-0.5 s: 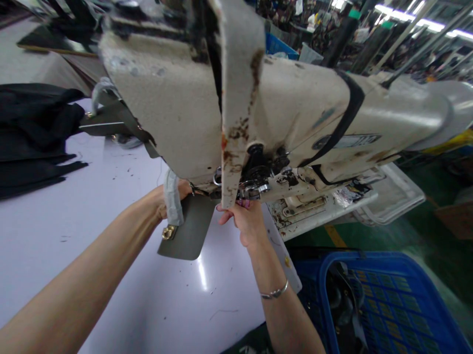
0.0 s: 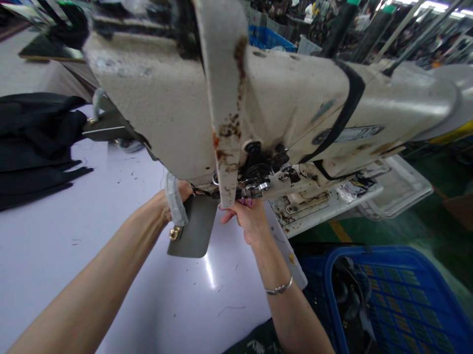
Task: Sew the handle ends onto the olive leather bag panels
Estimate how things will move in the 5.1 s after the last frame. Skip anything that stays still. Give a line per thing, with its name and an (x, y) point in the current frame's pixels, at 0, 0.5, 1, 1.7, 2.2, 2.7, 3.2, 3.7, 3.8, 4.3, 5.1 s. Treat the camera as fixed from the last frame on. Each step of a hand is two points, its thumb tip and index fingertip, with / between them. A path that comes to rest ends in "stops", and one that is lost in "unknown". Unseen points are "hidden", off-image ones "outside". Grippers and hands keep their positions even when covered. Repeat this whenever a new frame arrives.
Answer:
olive leather panel with wrapped handle: (194, 218) (196, 219) (213, 225) (212, 222) (211, 219) (211, 225) (210, 224) (212, 223) (213, 222) (212, 221) (211, 219)
pink thread snips: (246, 202) (240, 207) (244, 209) (256, 216) (252, 210) (233, 220) (228, 230) (241, 228) (249, 215) (242, 214) (241, 211)
right hand: (223, 204)/(226, 207) (220, 205)/(218, 212) (219, 210)/(223, 219) (228, 220)/(230, 219) (223, 222)/(232, 217) (215, 220)/(239, 235) (218, 223)/(238, 239) (225, 219)/(246, 239) (231, 210)/(242, 230) (219, 210)/(231, 222) (218, 206)/(225, 214)

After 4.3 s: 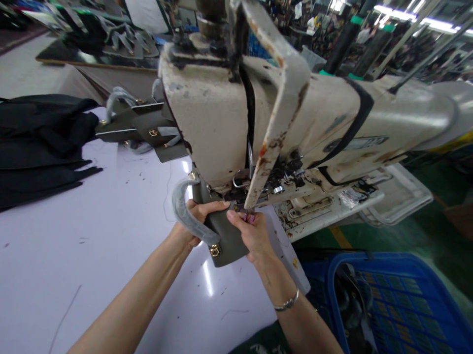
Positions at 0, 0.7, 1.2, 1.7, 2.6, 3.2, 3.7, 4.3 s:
olive leather panel with wrapped handle: (220, 222) (219, 221) (220, 219) (220, 220) (217, 212) (216, 208) (219, 213) (216, 208)
pink thread snips: (249, 216) (248, 213) (248, 212) (253, 213) (264, 201) (259, 202) (254, 209) (249, 211)
left hand: (230, 203)/(227, 197) (224, 202)/(222, 201) (224, 201)/(221, 202) (227, 202)/(221, 196) (231, 203)/(221, 199) (232, 202)/(221, 195) (227, 195)/(222, 188) (224, 190)/(221, 185)
right hand: (228, 212)/(238, 224) (227, 207)/(232, 216) (228, 207)/(232, 217) (234, 211)/(249, 224) (243, 206)/(254, 214) (241, 207)/(255, 214) (236, 208)/(251, 217) (234, 212)/(249, 221)

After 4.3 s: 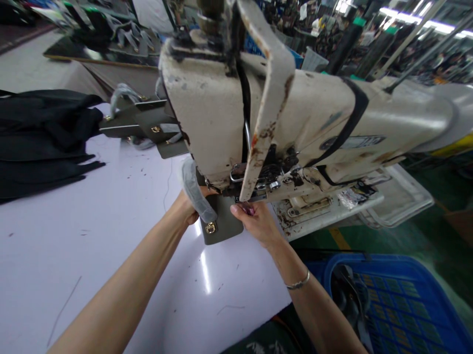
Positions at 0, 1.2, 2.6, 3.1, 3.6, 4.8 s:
olive leather panel with wrapped handle: (214, 205) (211, 202) (202, 189) (194, 184) (185, 186) (177, 235)
pink thread snips: (247, 208) hidden (245, 215) (236, 212) (239, 211) (252, 211)
left hand: (223, 186)/(220, 182) (212, 183)/(205, 178) unknown

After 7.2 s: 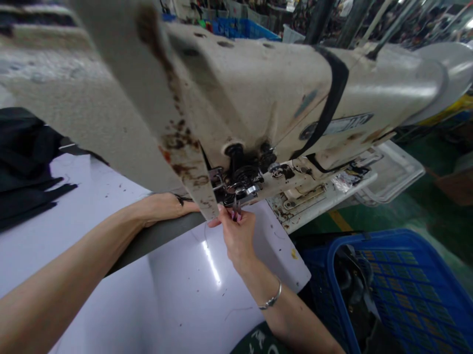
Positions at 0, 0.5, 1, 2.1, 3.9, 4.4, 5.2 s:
olive leather panel with wrapped handle: (152, 236) (153, 229) (164, 260) (235, 245) hidden (213, 194) (213, 194)
olive leather panel with wrapped handle: hidden hidden hidden hidden outside (41, 304) (191, 237)
pink thread snips: (236, 213) (229, 211) (231, 210) (243, 206) hidden hidden (203, 269)
right hand: (219, 205)/(209, 221) (213, 203)/(206, 214) (212, 203)/(207, 216) (217, 206)/(226, 214) unknown

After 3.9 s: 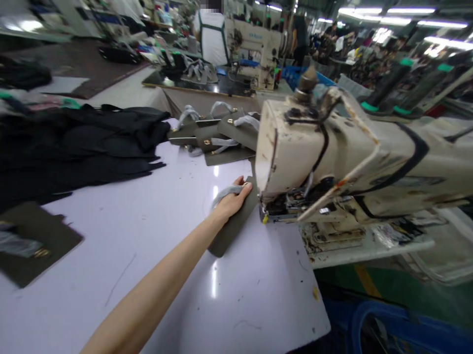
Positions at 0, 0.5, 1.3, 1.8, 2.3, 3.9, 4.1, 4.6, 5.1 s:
olive leather panel with wrapped handle: (30, 244) (121, 239) (223, 233) (231, 228) (233, 198) (226, 181) (225, 181) (217, 180) (191, 206)
pink thread snips: hidden hidden (246, 260) (263, 232) (280, 232) (267, 221) (268, 221) (269, 221) (277, 224)

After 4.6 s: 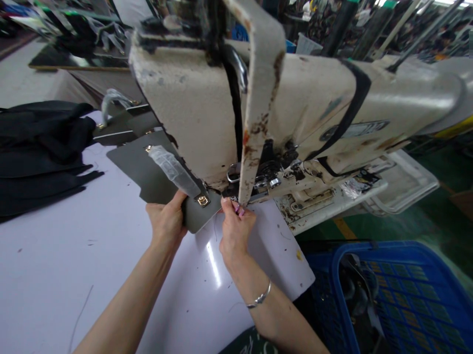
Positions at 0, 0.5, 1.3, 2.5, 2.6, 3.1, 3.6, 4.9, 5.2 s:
olive leather panel with wrapped handle: hidden hidden hidden (171, 186) (168, 187) (138, 135) (158, 134) stops
olive leather panel with wrapped handle: (166, 179) (132, 219) (152, 248) (186, 234) (186, 234) (186, 234) (186, 234) (203, 225) (203, 226)
pink thread snips: (239, 207) (247, 209) (251, 211) (208, 208) (207, 203) (199, 214) (268, 214) (259, 209) (263, 212)
right hand: (225, 199)/(224, 213) (229, 200)/(234, 213) (232, 207)/(235, 217) (213, 198)/(192, 202) (212, 194)/(193, 197) (199, 198)/(182, 209) (250, 213)/(250, 217) (238, 215)/(242, 221) (242, 218)/(241, 219)

